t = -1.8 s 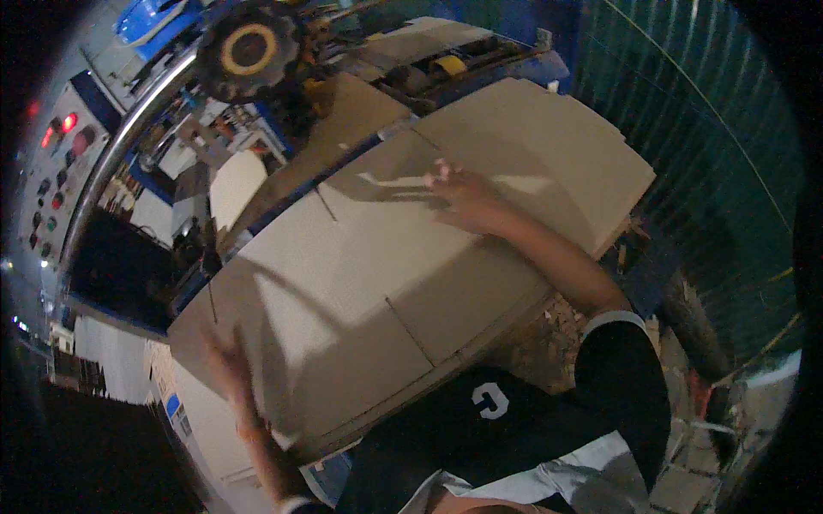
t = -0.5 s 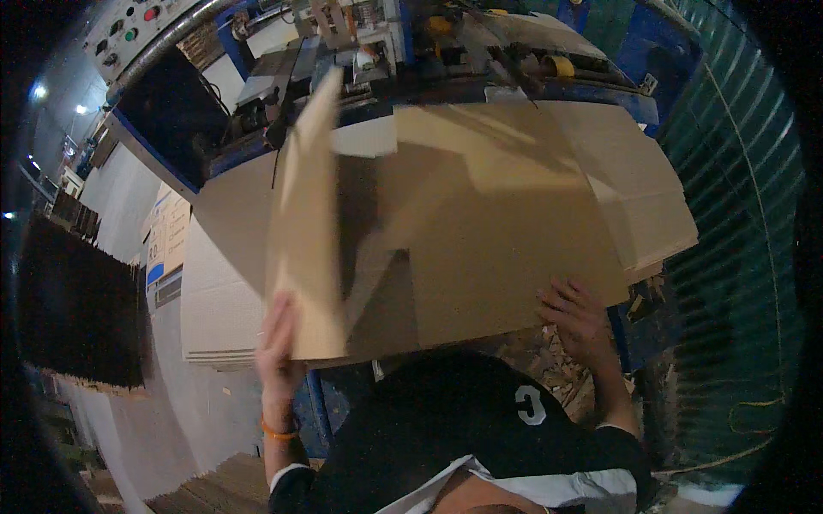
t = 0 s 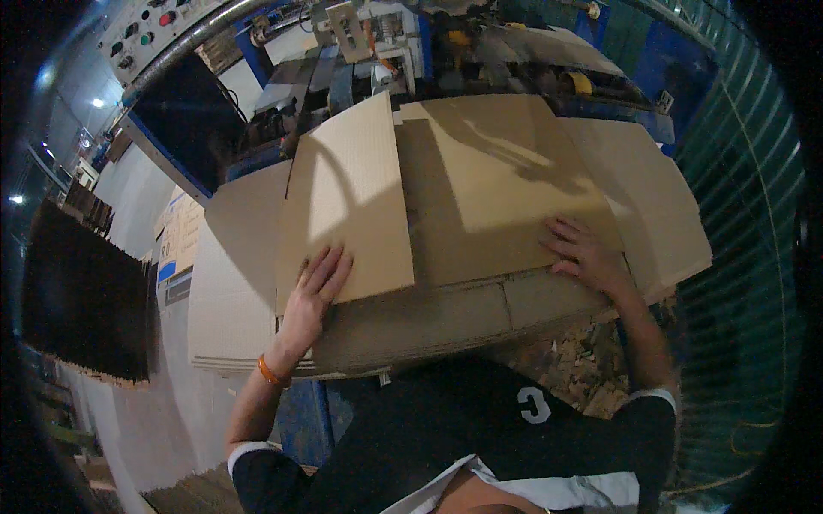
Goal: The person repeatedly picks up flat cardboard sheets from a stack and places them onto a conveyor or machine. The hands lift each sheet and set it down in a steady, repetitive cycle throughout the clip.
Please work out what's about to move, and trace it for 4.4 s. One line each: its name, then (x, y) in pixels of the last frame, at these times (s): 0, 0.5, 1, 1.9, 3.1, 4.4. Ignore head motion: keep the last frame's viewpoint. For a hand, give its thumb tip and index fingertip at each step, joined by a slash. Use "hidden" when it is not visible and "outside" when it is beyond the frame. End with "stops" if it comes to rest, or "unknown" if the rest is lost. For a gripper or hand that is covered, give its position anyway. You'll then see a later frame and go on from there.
flat cardboard sheet: (431, 195) (431, 134) (464, 69) hidden hidden hidden
flat cardboard sheet: (431, 315) (431, 315) (431, 315) (426, 226) (428, 162) hidden
flat cardboard sheet: hidden hidden hidden hidden (438, 276) (407, 224)
left hand: (332, 289)/(346, 256) (337, 183)/(340, 151) (219, 310)/(191, 307) (147, 299)/(141, 295) (358, 233)/(367, 198) (204, 331)/(188, 331)
right hand: (554, 268)/(542, 241) (516, 174)/(512, 148) (624, 249)/(653, 234) (691, 231)/(700, 225) (540, 224)/(532, 202) (686, 240)/(693, 231)

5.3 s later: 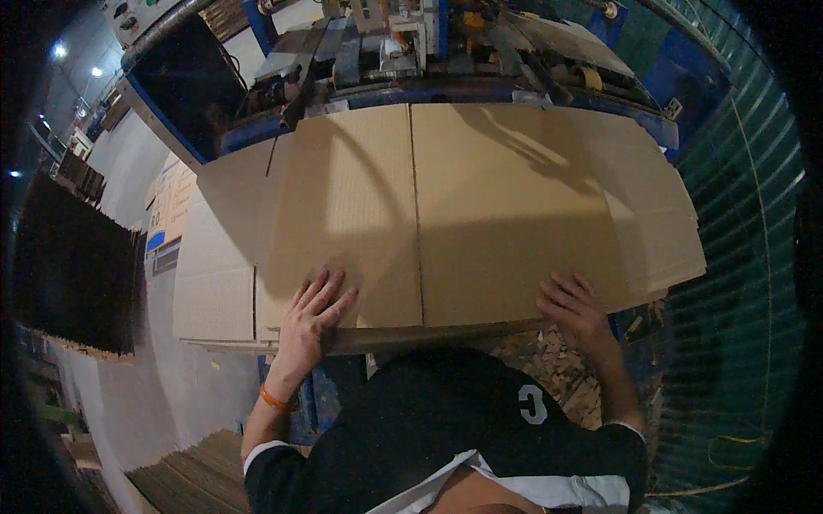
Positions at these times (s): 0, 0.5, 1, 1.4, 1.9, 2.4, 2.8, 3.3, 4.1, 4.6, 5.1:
flat cardboard sheet: (437, 216) (433, 129) (462, 62) hidden hidden hidden hidden hidden hidden hidden hidden
flat cardboard sheet: hidden (438, 241) (438, 241) (464, 200) (450, 210) (435, 217) (438, 168) (424, 111) (332, 37) hidden hidden
flat cardboard sheet: hidden hidden hidden hidden hidden hidden (434, 292) (434, 292) (376, 221) (408, 201) (426, 234)
left hand: (336, 315)/(354, 289) (337, 199)/(342, 162) (270, 189)/(248, 161) (190, 315)/(172, 316) (176, 302)/(173, 287) (331, 320)/(352, 293) (349, 264)/(373, 232) (341, 149)/(345, 119) (223, 312)/(194, 329) (179, 288)/(154, 300) (227, 323)/(217, 303)
right hand: (554, 319)/(541, 301) (535, 205)/(526, 180) (564, 195)/(577, 170) (644, 257)/(665, 257) (693, 255)/(708, 244) (553, 320)/(539, 304) (552, 250)/(545, 212) (515, 165)/(513, 139) (654, 253)/(665, 250) (691, 247)/(696, 245) (618, 323)/(623, 306)

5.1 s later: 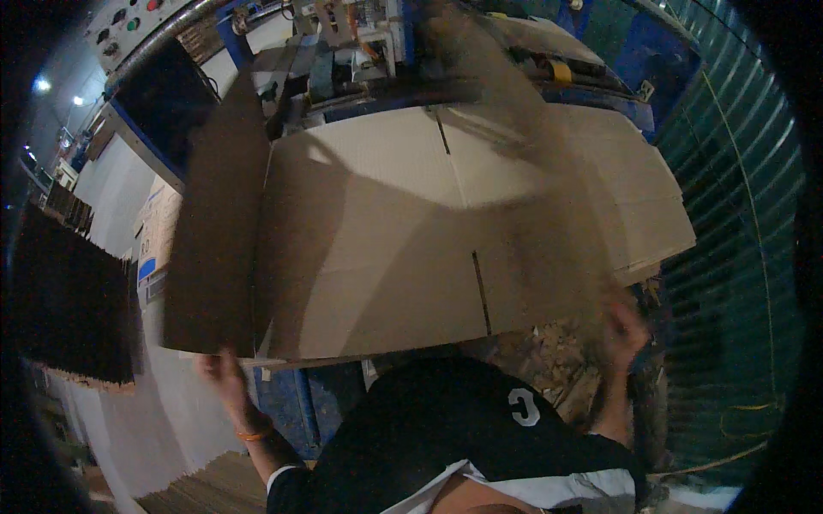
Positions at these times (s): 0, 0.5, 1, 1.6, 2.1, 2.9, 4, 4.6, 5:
flat cardboard sheet: (405, 231) (419, 207) (419, 118) (451, 46) hidden hidden hidden hidden hidden
flat cardboard sheet: hidden hidden (434, 216) (459, 190) (452, 195) (416, 218) (420, 194) (410, 189) (412, 160)
left hand: (222, 338)/(212, 319) (324, 311)/(345, 281) (316, 184)/(325, 150) (189, 311)/(170, 318) (160, 294)/(134, 305) (170, 313)/(147, 298) (326, 317)/(308, 246) (333, 317)/(306, 251) (326, 271)/(299, 217)
right hand: (608, 302)/(611, 285) (543, 293)/(534, 266) (503, 175)/(498, 147) (634, 233)/(657, 237) (644, 210)/(661, 219) (672, 238)/(680, 229) (573, 153)/(570, 156) (549, 198)/(549, 164) (537, 249)/(530, 203)

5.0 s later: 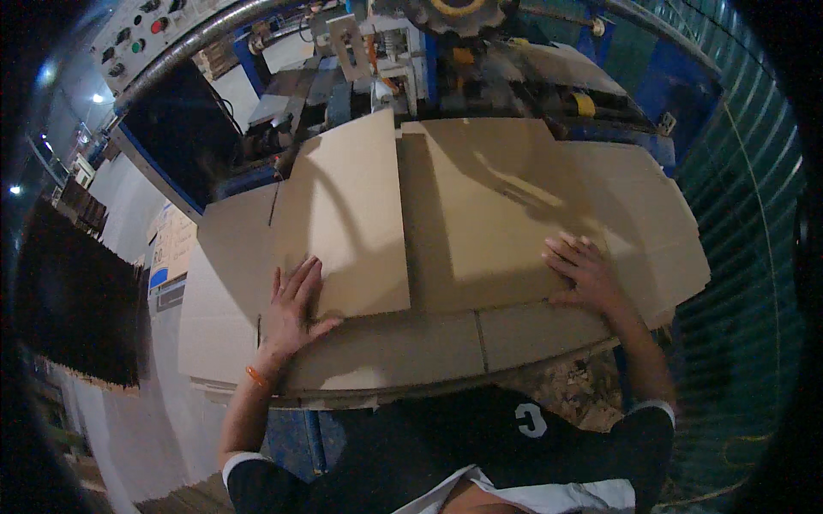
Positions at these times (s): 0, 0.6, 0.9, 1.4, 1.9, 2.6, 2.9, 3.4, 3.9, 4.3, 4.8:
flat cardboard sheet: (431, 212) (444, 115) (444, 115) hidden hidden hidden hidden hidden hidden hidden hidden
flat cardboard sheet: (431, 341) (431, 341) (466, 240) (441, 251) (434, 284) (426, 198) (424, 151) (443, 86) hidden hidden hidden
flat cardboard sheet: hidden hidden hidden hidden hidden (433, 318) (433, 318) (468, 240) (426, 253) (435, 277) (439, 273)
left hand: (338, 320)/(313, 264) (264, 260)/(233, 237) (212, 356)/(187, 363) (175, 336)/(167, 332) (287, 380)/(281, 353) (320, 274)/(332, 237) (327, 205)/(325, 166) (200, 338)/(176, 340) (151, 313)/(120, 319) (175, 342)/(175, 328) (340, 380)/(349, 349)
right hand: (552, 302)/(548, 255) (580, 241)/(596, 213) (641, 292)/(665, 292) (683, 262)/(694, 254) (551, 380)/(544, 369) (530, 277)/(528, 234) (507, 206)/(512, 174) (658, 283)/(681, 281) (665, 270)/(686, 273) (699, 288)/(711, 275) (567, 362)/(557, 350)

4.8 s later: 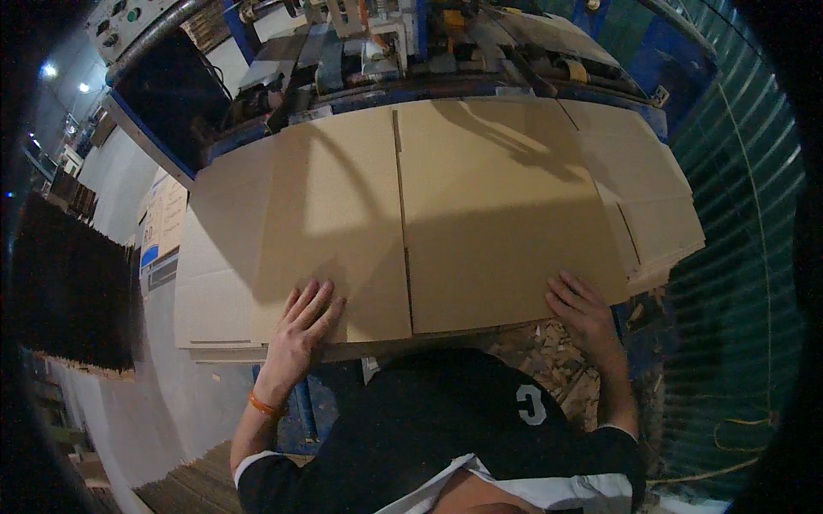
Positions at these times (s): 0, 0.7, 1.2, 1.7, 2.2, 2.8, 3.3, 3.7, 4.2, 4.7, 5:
flat cardboard sheet: (431, 216) (433, 198) (429, 198) (426, 188) (422, 137) (431, 56) hidden hidden hidden hidden hidden
flat cardboard sheet: hidden hidden hidden hidden (428, 259) (428, 259) (472, 189) (450, 214) (434, 214) (436, 193) (428, 193)
left hand: (332, 331)/(340, 298) (269, 201)/(257, 187) (310, 186)/(304, 167) (341, 323)/(330, 263) (308, 215)/(321, 188) (220, 257)/(192, 248) (158, 323)/(145, 323) (201, 320)/(198, 304) (342, 323)/(357, 295) (278, 245)/(257, 214) (275, 215)/(259, 196)
right hand: (562, 313)/(551, 299) (590, 152)/(582, 161) (574, 153)/(581, 158) (568, 300)/(573, 243) (546, 208)/(548, 173) (629, 211)/(651, 204) (683, 229)/(688, 229) (670, 280)/(687, 262) (556, 312)/(542, 295) (589, 163)/(588, 159) (568, 129)/(563, 138)

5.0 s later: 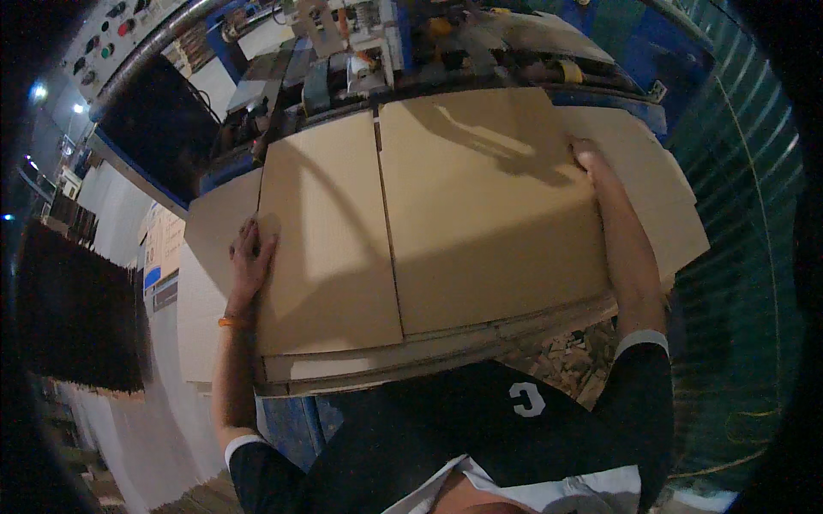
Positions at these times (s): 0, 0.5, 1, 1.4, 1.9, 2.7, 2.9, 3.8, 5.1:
flat cardboard sheet: (424, 212) (420, 221) (419, 221) (411, 179) (400, 135) hidden hidden hidden hidden
flat cardboard sheet: hidden hidden hidden (428, 304) (428, 304) (452, 223) (424, 231) (425, 240) hidden
left hand: (270, 242)/(253, 223) (270, 244)/(252, 223) (337, 345)/(312, 288) (311, 292)/(292, 244) (316, 218)/(297, 177) (187, 351)/(176, 358) (151, 371)/(146, 358) (332, 351)/(346, 322) (213, 345)/(196, 351)
right hand: (567, 135)/(562, 145) (563, 147)/(564, 148) (570, 310)/(577, 253) (567, 252)/(562, 201) (547, 176)/(544, 148) (646, 238)/(662, 237) (685, 237)/(694, 233) (548, 334)/(534, 309) (643, 244)/(664, 240)

